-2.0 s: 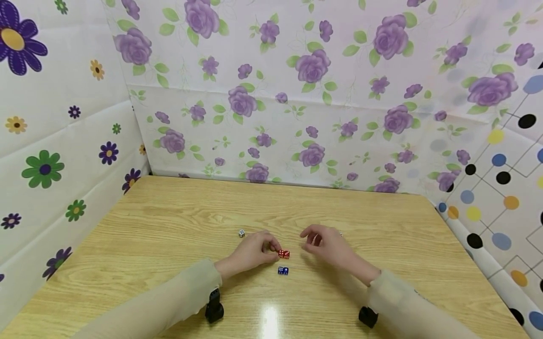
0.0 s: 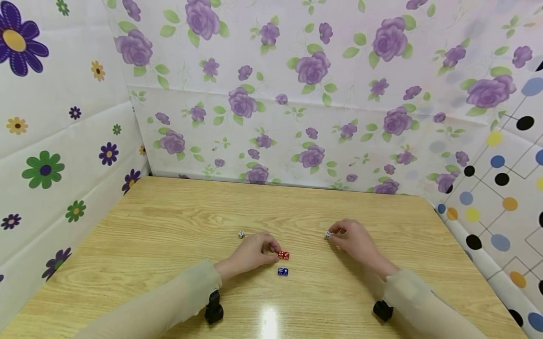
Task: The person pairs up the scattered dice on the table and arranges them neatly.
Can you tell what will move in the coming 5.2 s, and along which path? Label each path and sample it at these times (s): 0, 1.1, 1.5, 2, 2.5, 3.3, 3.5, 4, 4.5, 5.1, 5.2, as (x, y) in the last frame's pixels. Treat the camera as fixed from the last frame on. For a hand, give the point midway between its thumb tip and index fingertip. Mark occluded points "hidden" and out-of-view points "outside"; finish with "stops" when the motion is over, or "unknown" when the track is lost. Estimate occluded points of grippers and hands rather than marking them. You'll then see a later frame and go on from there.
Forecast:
white die: (327, 234) (289, 239) stops
white die: (241, 234) (241, 234) (241, 234) (241, 234) (241, 234) (241, 234) (241, 234) (241, 234) (242, 233) (252, 228) (254, 228)
left hand: (277, 253) (277, 253) (277, 253) (277, 253) (277, 253) (260, 233) (247, 231) (238, 232) (240, 232) (250, 228) (253, 228)
right hand: (324, 234) (287, 240) stops

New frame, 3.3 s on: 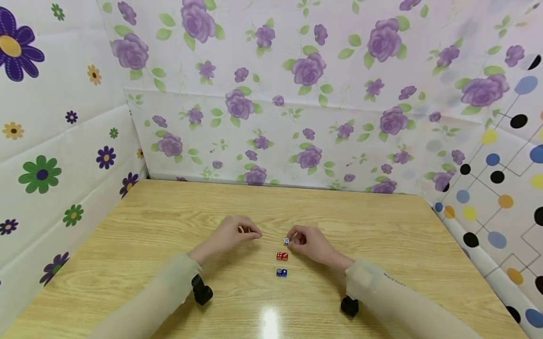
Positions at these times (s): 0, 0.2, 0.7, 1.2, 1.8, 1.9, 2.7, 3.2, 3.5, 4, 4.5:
white die: (240, 236) (240, 236) (240, 236) (240, 235) (250, 229) (252, 229) (273, 236) (279, 239) stops
left hand: (258, 234) (246, 232) (237, 233) (238, 234) (248, 229) (251, 230) (270, 236) (275, 239) stops

